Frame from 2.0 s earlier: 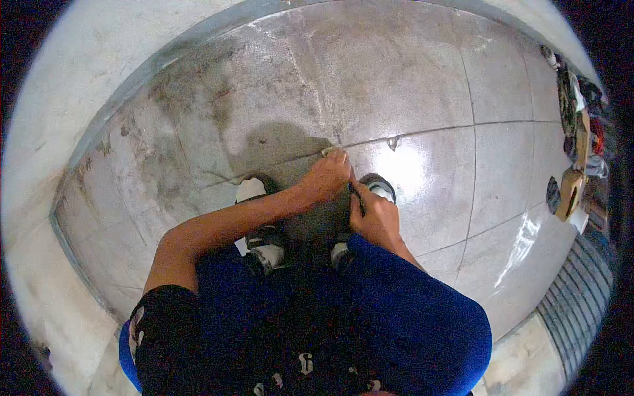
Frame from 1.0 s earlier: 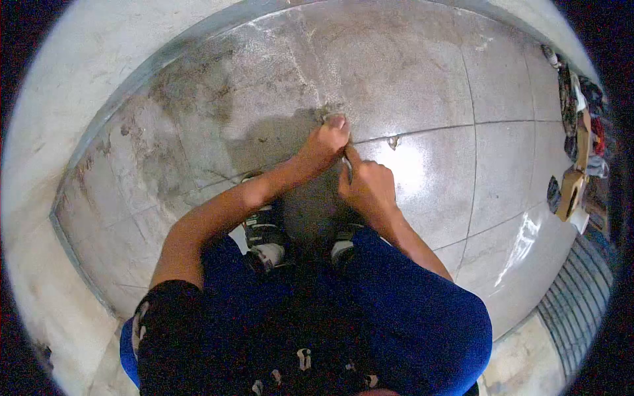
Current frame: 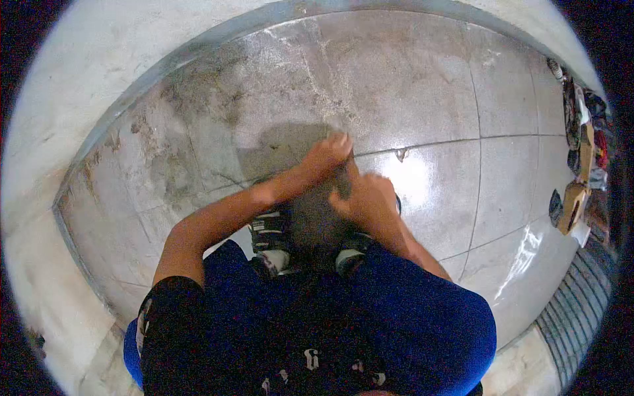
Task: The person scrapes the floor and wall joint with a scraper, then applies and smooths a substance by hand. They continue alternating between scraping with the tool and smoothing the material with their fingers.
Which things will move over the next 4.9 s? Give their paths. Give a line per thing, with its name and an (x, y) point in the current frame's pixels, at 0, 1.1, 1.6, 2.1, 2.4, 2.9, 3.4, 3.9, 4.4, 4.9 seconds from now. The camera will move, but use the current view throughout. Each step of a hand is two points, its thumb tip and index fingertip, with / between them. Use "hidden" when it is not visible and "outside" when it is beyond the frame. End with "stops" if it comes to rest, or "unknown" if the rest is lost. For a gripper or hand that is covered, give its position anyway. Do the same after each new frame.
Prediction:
metal scraper with dark handle: (348, 158) (338, 139) (331, 107) (332, 112) (326, 91) (348, 96) (358, 134) (355, 140) (349, 114) (346, 97)
left hand: (340, 150)/(347, 136) (334, 130)/(339, 116) (328, 111)/(334, 100) (330, 114)/(331, 101) (332, 94)/(333, 78) (342, 106)/(344, 95) (358, 133)/(362, 116) (355, 140)/(361, 123) (345, 112)/(352, 99) (351, 115)/(357, 102)
right hand: (336, 192)/(351, 169) (325, 169)/(339, 148) (324, 132)/(337, 122) (324, 132)/(336, 113) (318, 111)/(330, 96) (351, 109)/(355, 103) (363, 152)/(365, 147) (355, 156)/(357, 144) (350, 128)/(353, 123) (347, 111)/(350, 101)

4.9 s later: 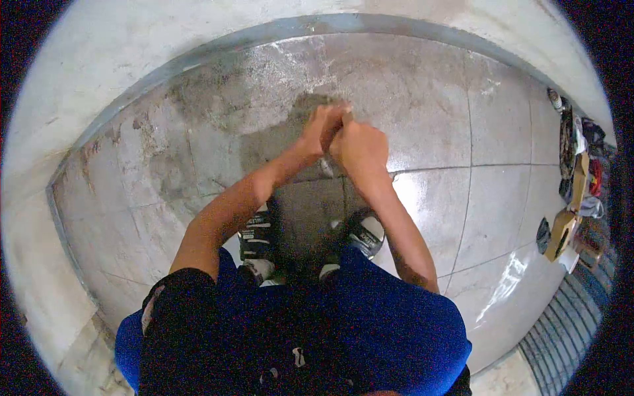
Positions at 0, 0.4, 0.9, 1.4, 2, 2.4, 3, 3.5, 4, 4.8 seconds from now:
metal scraper with dark handle: (343, 120) (342, 112) (356, 155) (346, 132) (359, 129) (374, 184) (356, 173) (343, 105) (340, 109) (337, 113)
left hand: (345, 138)/(353, 125) (351, 134)/(349, 114) (356, 158)/(361, 150) (340, 137)/(345, 124) (353, 129)/(355, 120) (370, 187)/(380, 165) (351, 168)/(358, 151) (346, 121)/(345, 110) (336, 105)/(347, 88) (339, 110)/(342, 100)
right hand: (342, 134)/(346, 125) (344, 120)/(348, 117) (359, 161)/(363, 160) (348, 141)/(350, 138) (364, 137)/(365, 128) (377, 200)/(379, 185) (357, 188)/(355, 175) (346, 114)/(345, 105) (344, 123)/(343, 108) (341, 127)/(341, 118)

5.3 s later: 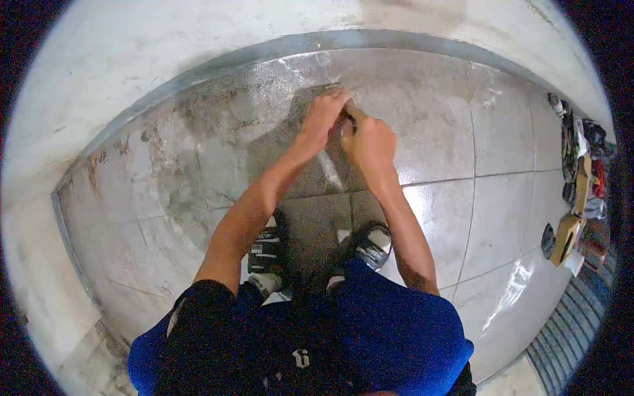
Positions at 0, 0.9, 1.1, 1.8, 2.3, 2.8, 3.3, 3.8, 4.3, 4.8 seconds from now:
metal scraper with dark handle: (345, 110) (351, 138) (347, 127) (354, 124) (351, 124) (351, 123) (350, 123) (344, 130) (341, 138) (333, 123)
left hand: (344, 113)/(352, 98) (349, 131)/(356, 116) (346, 127)/(353, 110) (400, 174)/(427, 164) outside unknown
right hand: (351, 125)/(352, 112) (355, 147)/(355, 138) (351, 141)/(349, 132) (351, 146)/(355, 141) (348, 151)/(355, 145) (353, 147)/(355, 136) (352, 145)/(353, 133) (350, 144)/(349, 135) (341, 142)/(343, 138) (331, 131)/(337, 127)

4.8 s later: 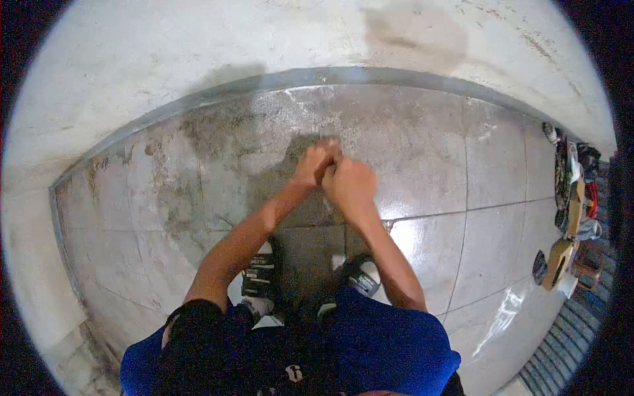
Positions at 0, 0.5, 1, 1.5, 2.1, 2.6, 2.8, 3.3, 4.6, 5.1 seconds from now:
metal scraper with dark handle: (334, 159) (332, 160) (337, 143) (328, 107) (323, 101) (315, 129) (308, 102) (312, 162) (308, 194) (300, 101)
left hand: (339, 159)/(337, 150) (334, 161)/(338, 148) (335, 148)/(341, 136) (334, 116)/(331, 109) (330, 113)/(328, 112) (323, 138)/(323, 123) (315, 115)/(316, 102) (185, 191)/(190, 154) (312, 184)/(317, 175) (298, 106)/(307, 94)
right hand: (331, 168)/(337, 163) (332, 172)/(336, 170) (340, 151)/(344, 150) (331, 117)/(336, 117) (325, 115)/(330, 114) (315, 143)/(319, 142) (307, 111)/(313, 110) (316, 176)/(318, 171) (303, 202)/(306, 195) (298, 109)/(301, 103)

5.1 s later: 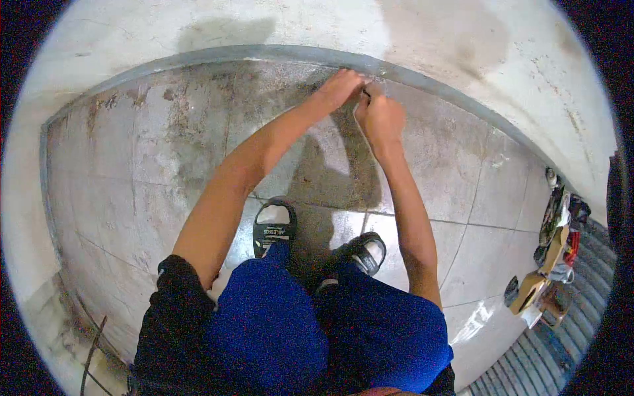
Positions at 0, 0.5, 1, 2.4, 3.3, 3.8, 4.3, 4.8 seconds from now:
metal scraper with dark handle: (365, 88) (352, 130) (353, 132) (355, 105) (347, 112) (348, 106) (344, 111) (356, 111)
left hand: (358, 92)/(368, 82) (350, 131)/(361, 114) (345, 140)/(352, 125) (347, 117)/(354, 103) (347, 117)/(352, 103) (341, 106)/(345, 102) (342, 106)/(348, 96) (355, 109)/(358, 104)
right hand: (367, 97)/(370, 92) (348, 146)/(350, 134) (354, 141)/(357, 135) (355, 107)/(361, 106) (348, 120)/(350, 118) (350, 116)/(352, 112) (345, 120)/(347, 119) (358, 119)/(360, 117)

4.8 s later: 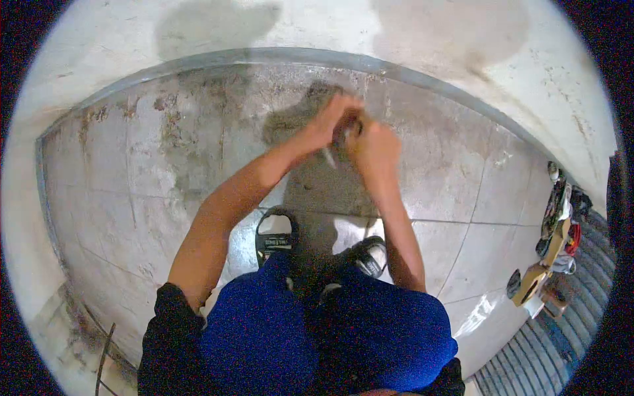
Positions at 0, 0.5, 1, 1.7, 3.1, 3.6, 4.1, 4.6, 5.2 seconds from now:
metal scraper with dark handle: (357, 118) (359, 93) (357, 92) (333, 111) (312, 102) (319, 81) (325, 99) (400, 114) (426, 105)
left hand: (356, 116)/(359, 110) (357, 100)/(367, 89) (355, 96)/(355, 87) (328, 113)/(335, 98) (317, 115)/(320, 97) (323, 95)/(322, 83) (279, 114)/(286, 99) (266, 170)/(264, 156) (298, 204)/(303, 196)
right hand: (359, 128)/(361, 125) (362, 102)/(365, 101) (358, 106)/(361, 104) (331, 127)/(335, 118) (310, 123)/(314, 119) (317, 105)/(321, 98) (323, 124)/(326, 110) (428, 126)/(427, 122) (433, 111)/(433, 106)

